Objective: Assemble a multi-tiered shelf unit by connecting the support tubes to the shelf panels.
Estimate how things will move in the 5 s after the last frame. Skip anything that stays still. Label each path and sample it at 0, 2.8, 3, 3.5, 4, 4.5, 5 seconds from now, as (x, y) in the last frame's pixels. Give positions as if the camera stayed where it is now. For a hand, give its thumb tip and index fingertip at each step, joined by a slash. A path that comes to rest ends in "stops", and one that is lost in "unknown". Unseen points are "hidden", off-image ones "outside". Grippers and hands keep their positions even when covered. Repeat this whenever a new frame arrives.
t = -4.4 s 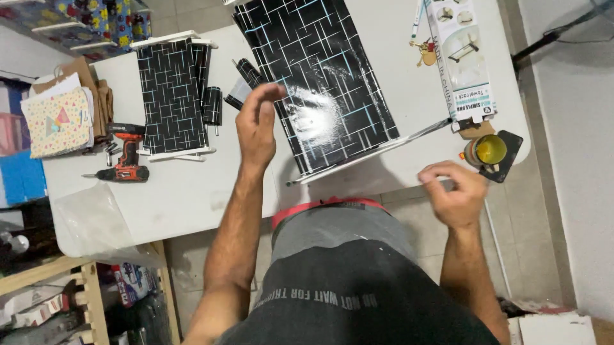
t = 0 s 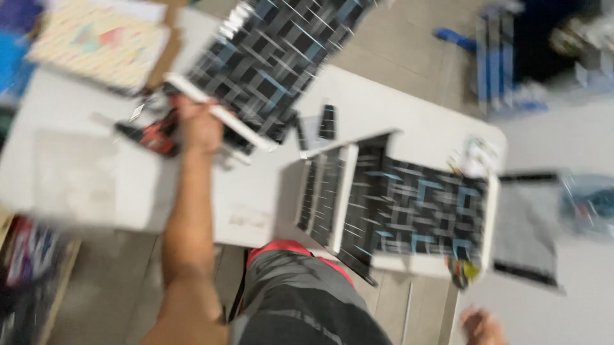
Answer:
black patterned shelf panel with white end bars: (273, 58) (542, 195) (542, 205) (481, 204) (478, 203) (480, 201) (497, 215)
left hand: (209, 101)/(195, 92) (414, 117)/(424, 102) (425, 136)/(434, 113) (363, 140)/(353, 94) (357, 137)/(353, 97) (361, 139)/(356, 98) (369, 152)/(370, 106)
right hand: (486, 309)/(476, 317) outside outside (594, 276)/(578, 244) (579, 275)/(562, 251) (577, 274)/(555, 250) (542, 295)/(528, 271)

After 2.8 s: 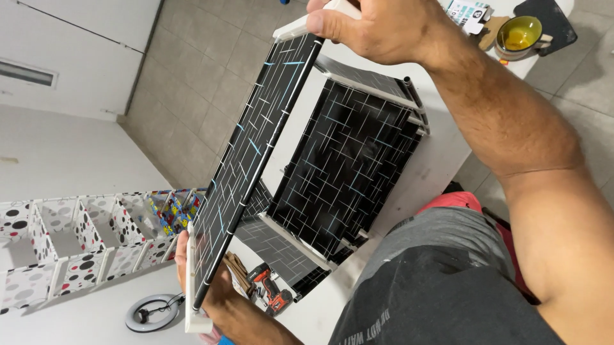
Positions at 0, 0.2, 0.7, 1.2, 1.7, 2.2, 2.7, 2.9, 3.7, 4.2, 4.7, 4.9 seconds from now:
black patterned shelf panel with white end bars: (251, 158) (258, 160) (292, 166) (293, 165) (293, 162) (282, 174) (277, 195) (276, 192) (287, 176) (285, 167) stops
black patterned multi-tier shelf unit: (336, 172) (336, 172) (336, 172) (336, 172) (336, 172) (336, 172) (336, 172) (336, 172) (336, 172) (379, 153) (382, 150) (382, 148)
left hand: (177, 259)/(183, 234) (183, 261)/(186, 234) (224, 250)/(207, 236) (225, 249)/(207, 239) (227, 246)/(207, 237) (215, 265)/(193, 253) (350, 226)/(333, 203) (370, 192)/(347, 164) (295, 69)/(299, 73) (299, 79)/(303, 84) stops
right hand: (308, 19)/(317, 17) (312, 24)/(322, 21) (389, 58)/(363, 55) (394, 67)/(381, 61) (399, 62)/(382, 65) (400, 125)/(390, 113) (410, 156)/(401, 141) (410, 153)/(402, 146) (327, 83)/(315, 78) (305, 102)/(318, 108) stops

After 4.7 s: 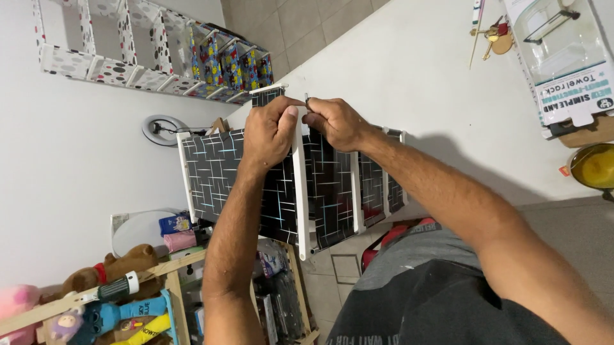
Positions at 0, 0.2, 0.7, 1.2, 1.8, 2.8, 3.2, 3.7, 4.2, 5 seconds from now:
black patterned shelf panel with white end bars: (235, 182) (236, 181) (228, 180) (235, 180) (248, 187) (252, 180) (251, 180) (249, 177) (246, 178) (248, 183)
black patterned multi-tier shelf unit: (350, 187) (350, 187) (350, 189) (351, 186) (345, 176) (356, 165) (356, 166) (354, 163) stops
left hand: (293, 107)/(306, 104) (293, 105)/(306, 104) (298, 99)/(309, 111) (303, 97)/(307, 111) (304, 241)/(296, 210) (326, 239)/(323, 222) (324, 239)/(321, 223) (323, 237)/(321, 221) (336, 240)/(322, 218) (352, 210)/(336, 153)
right hand: (304, 116)/(314, 125) (304, 116)/(313, 125) (312, 111)/(321, 130) (318, 108)/(326, 123) (342, 187)/(335, 180) (333, 232)/(347, 234) (330, 236)/(345, 236) (329, 237)/(344, 236) (330, 233)/(334, 229) (335, 232)/(335, 221)

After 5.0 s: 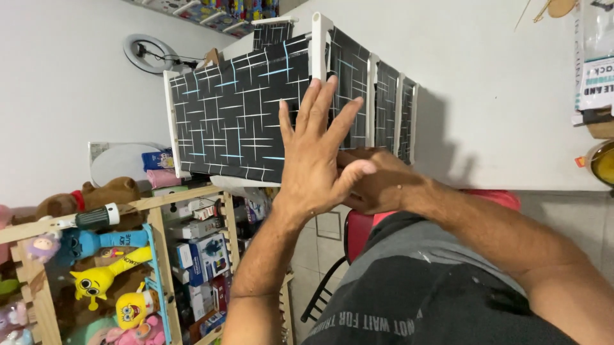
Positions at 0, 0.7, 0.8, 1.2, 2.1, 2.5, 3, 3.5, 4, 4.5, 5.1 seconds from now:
black patterned shelf panel with white end bars: (245, 117) (278, 36) (278, 36) (278, 36) (238, 3) (241, 18) outside outside outside outside outside
black patterned multi-tier shelf unit: (369, 110) (321, 105) (321, 105) (306, 128) (281, 85) (281, 88) (279, 81) stops
left hand: (370, 165)/(360, 94) (299, 186)/(305, 188) (256, 185)/(263, 183) (232, 156)/(227, 149) (232, 139)/(222, 138) (223, 139)/(216, 136) (221, 136)/(216, 137) (220, 134)/(217, 137) (213, 141)/(220, 137) (215, 136)/(217, 135) (215, 142)/(217, 139)
right hand: (336, 186)/(339, 175) (442, 35)/(459, 39) (408, 75)/(418, 75) (223, 168)/(205, 170) (212, 150)/(205, 138) (208, 158)/(206, 143) (212, 146)/(200, 134) (216, 147)/(203, 127) (222, 145)/(203, 124) (221, 145)/(201, 125) (216, 155)/(203, 133)

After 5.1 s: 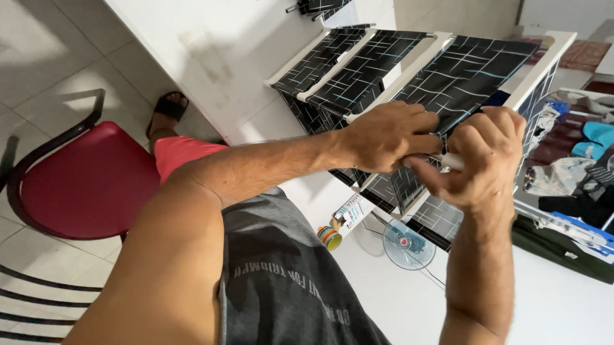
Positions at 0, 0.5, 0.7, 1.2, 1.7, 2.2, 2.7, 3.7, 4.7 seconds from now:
black patterned shelf panel with white end bars: (532, 103) (515, 162) (510, 196) (512, 193) (515, 192) (518, 196) (511, 189) (512, 190) (460, 223)
black patterned multi-tier shelf unit: (403, 96) (411, 119) (414, 152) (405, 188) (403, 190) (402, 190) (398, 189) (395, 178) (388, 200)
left hand: (433, 160)/(429, 153) (414, 169)/(428, 164) (491, 90)/(494, 73) (480, 177)/(488, 171) (482, 203)/(458, 187) (461, 194)/(442, 179) (460, 190)/(440, 177) (446, 180)/(451, 172) (377, 146)/(385, 147)
right hand: (412, 163)/(457, 155) (398, 176)/(434, 168) (385, 209)/(417, 216) (462, 241)/(479, 239) (485, 181)/(477, 194) (485, 184)/(488, 209) (474, 177)/(481, 203) (467, 176)/(466, 195) (423, 276)/(453, 272)

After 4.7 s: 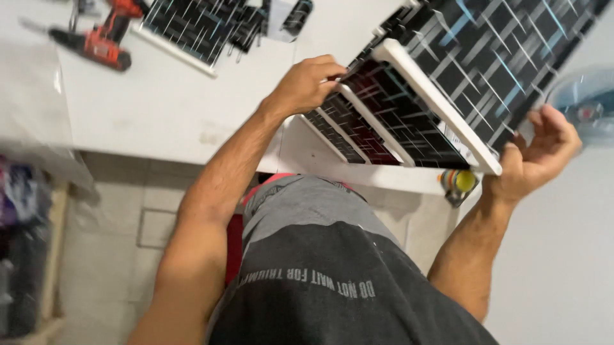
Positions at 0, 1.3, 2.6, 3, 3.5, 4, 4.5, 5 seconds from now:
black patterned shelf panel with white end bars: (499, 58) (488, 72) (513, 26) (496, 41) (479, 25) (469, 26) (460, 33) (465, 23)
black patterned multi-tier shelf unit: (389, 115) (393, 90) (372, 60) (379, 92) (405, 76) (412, 75) (406, 83) (406, 79)
left hand: (338, 83)/(347, 76) (346, 122)/(360, 101) (381, 143)/(384, 125) (335, 26)/outside (361, 34)/(375, 34) (357, 34)/(358, 46) (361, 38)/(354, 49) (351, 42)/(350, 48)
right hand: (516, 153)/(545, 117) (481, 177)/(488, 169) unknown

